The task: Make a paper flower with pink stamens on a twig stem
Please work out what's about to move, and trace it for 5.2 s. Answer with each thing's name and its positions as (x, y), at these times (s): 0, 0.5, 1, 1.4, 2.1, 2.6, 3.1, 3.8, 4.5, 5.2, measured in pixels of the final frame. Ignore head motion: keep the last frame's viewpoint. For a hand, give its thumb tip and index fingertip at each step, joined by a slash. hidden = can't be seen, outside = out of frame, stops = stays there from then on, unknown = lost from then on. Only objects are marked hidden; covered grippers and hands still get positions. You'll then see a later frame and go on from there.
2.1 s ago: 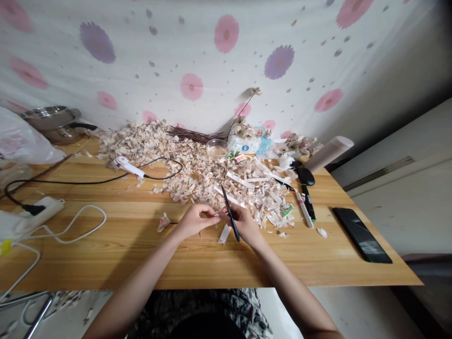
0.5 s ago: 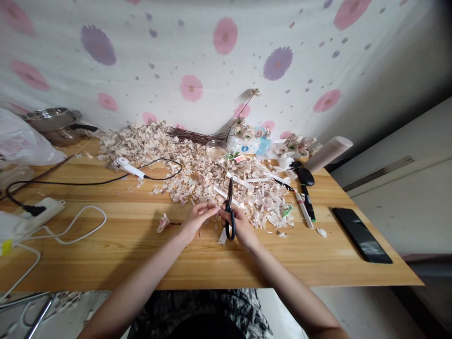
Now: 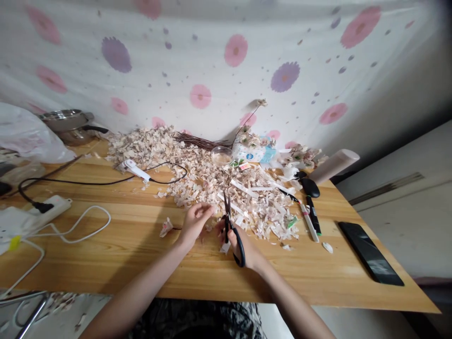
black scissors: (230, 229) (227, 236) (227, 234) (228, 235) (230, 233) (229, 235) (229, 238) (232, 239) (241, 218) (230, 224)
small pale paper petal: (213, 209) (211, 208) (212, 209) (212, 210) (213, 210) (211, 211) (208, 214) (210, 216) (215, 220) (221, 226)
left hand: (212, 205)/(213, 208) (210, 204)/(209, 209) (210, 205)/(210, 211) (210, 204)/(212, 208) (211, 205)/(211, 208) (210, 207)/(210, 211) (210, 211)/(209, 214) (210, 213)/(209, 218) (217, 219)/(213, 223) (225, 226)/(221, 228)
right hand: (227, 232)/(218, 232) (225, 237)/(223, 252) (223, 236)/(224, 251) (220, 237)/(225, 250) (224, 237)/(224, 245) (224, 242)/(226, 250) (221, 243)/(226, 251) (223, 245)/(227, 253) (226, 220)/(227, 225) (220, 224)/(225, 227)

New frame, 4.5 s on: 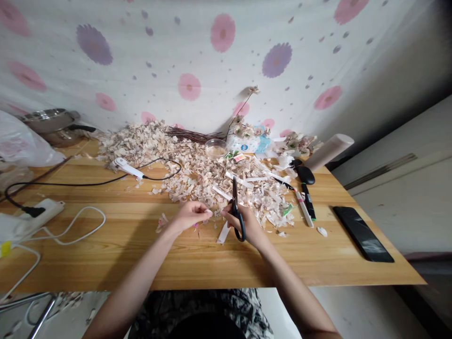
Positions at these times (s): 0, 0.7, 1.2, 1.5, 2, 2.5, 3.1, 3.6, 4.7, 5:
black scissors: (236, 209) (225, 216) (228, 213) (231, 212) (226, 223) (225, 224) (225, 224) (225, 224) (228, 225) (232, 210)
small pale paper petal: (210, 213) (217, 218) (217, 212) (213, 206) (208, 198) (208, 201) (209, 201) (208, 201) (208, 205) (215, 214)
left hand: (212, 212)/(209, 216) (221, 218)/(217, 221) (217, 210)/(215, 212) (214, 205)/(212, 206) (208, 200)/(207, 202) (207, 200)/(207, 203) (208, 200)/(207, 204) (208, 199)/(207, 204) (207, 204)/(206, 206) (216, 215)/(213, 214)
right hand: (221, 213)/(222, 217) (215, 217)/(220, 219) (218, 213)/(221, 215) (225, 214)/(219, 217) (221, 227)/(221, 236) (221, 226)/(219, 239) (221, 228)/(219, 238) (219, 228)/(222, 240) (217, 228)/(226, 238) (216, 214)/(219, 218)

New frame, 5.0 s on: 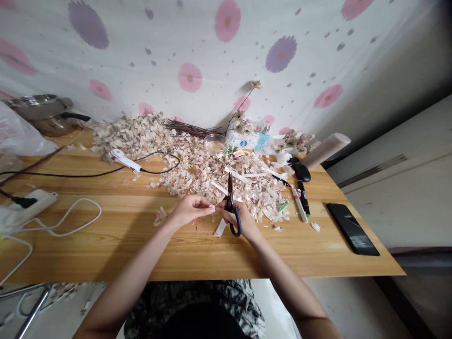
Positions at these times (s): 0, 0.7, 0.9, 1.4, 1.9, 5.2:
black scissors: (231, 204) (232, 204) (232, 203) (231, 205) (230, 204) (250, 224)
small pale paper petal: (213, 208) (216, 206) (216, 206) (216, 210) (214, 208) (181, 241)
left hand: (214, 209)/(212, 208) (214, 206)/(213, 210) (214, 204)/(214, 207) (214, 204)/(216, 208) (213, 203)/(215, 207) (176, 240)/(178, 241)

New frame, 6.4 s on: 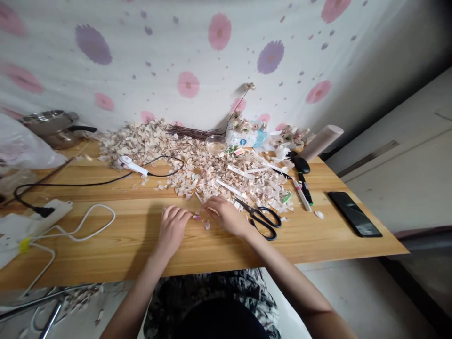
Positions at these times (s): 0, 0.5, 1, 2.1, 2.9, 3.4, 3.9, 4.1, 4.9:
small pale paper petal: (207, 225) (207, 225) (207, 225) (209, 228) (143, 242) (116, 164) (137, 129) (138, 131) (140, 134)
white hot glue gun: (133, 166) (133, 166) (133, 166) (133, 166) (124, 168) (176, 135) (187, 136) (183, 141) (181, 141)
left hand: (187, 218)/(194, 218) (174, 220)/(184, 219) (183, 225)/(189, 219) (208, 226)/(206, 229) (141, 243)/(141, 237) (114, 164)/(112, 160) (137, 127)/(137, 130) (135, 130)/(137, 132) (138, 131)/(139, 134)
right hand: (202, 219)/(199, 217) (213, 212)/(204, 212) (208, 224)/(208, 227) (218, 214)/(215, 217) (128, 174)/(130, 169) (164, 150)/(163, 147) (182, 153)/(180, 144) (182, 156)/(178, 148) (181, 157)/(179, 156)

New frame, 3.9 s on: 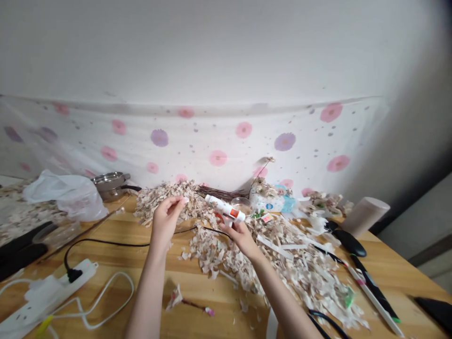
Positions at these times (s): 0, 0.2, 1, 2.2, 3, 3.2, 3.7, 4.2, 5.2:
small pale paper petal: (185, 200) (185, 201) (187, 204) (186, 203) (186, 202) (186, 202) (163, 203) (114, 208) (160, 213)
white hot glue gun: (226, 209) (223, 213) (221, 213) (220, 213) (219, 214) (220, 214) (211, 214) (203, 217) (180, 225)
twig stem with flower and pink stamens: (191, 304) (191, 304) (191, 304) (191, 304) (191, 304) (191, 304) (191, 304) (191, 304) (226, 243)
left hand: (187, 200)/(184, 199) (185, 202)/(183, 201) (187, 203)/(184, 203) (185, 203)/(184, 202) (185, 203)/(184, 202) (185, 203)/(184, 202) (161, 204)/(158, 201) (110, 210)/(105, 207) (156, 214)/(154, 209)
right hand: (220, 224)/(215, 212) (219, 227)/(214, 216) (218, 228)/(214, 225) (218, 229)/(215, 232) (218, 229)/(217, 234) (218, 229)/(219, 235) (206, 226)/(202, 216) unknown

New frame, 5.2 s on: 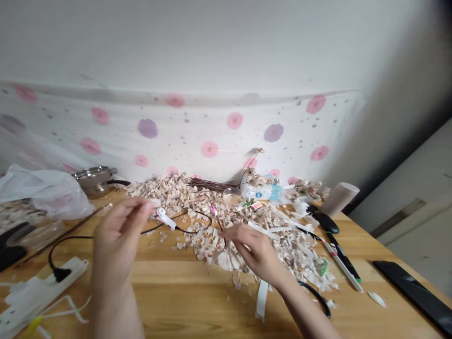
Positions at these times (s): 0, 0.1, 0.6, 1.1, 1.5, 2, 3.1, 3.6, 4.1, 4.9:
small pale paper petal: (155, 203) (179, 202) (220, 215) (223, 215) (222, 216) (223, 214) (227, 215) stops
twig stem with flower and pink stamens: (221, 229) (227, 221) (238, 221) (232, 225) (231, 225) (232, 224) (235, 228) stops
left hand: (151, 205)/(148, 201) (175, 202)/(172, 199) (220, 214)/(216, 214) (223, 214)/(221, 216) (224, 214)/(221, 216) (223, 213)/(223, 215) (221, 220)/(226, 217) (224, 220)/(226, 220) stops
right hand: (233, 240)/(218, 238) (236, 234)/(224, 234) (240, 228)/(239, 224) (238, 231)/(234, 228) (238, 232)/(234, 230) (239, 232)/(235, 230) (241, 238)/(239, 238) stops

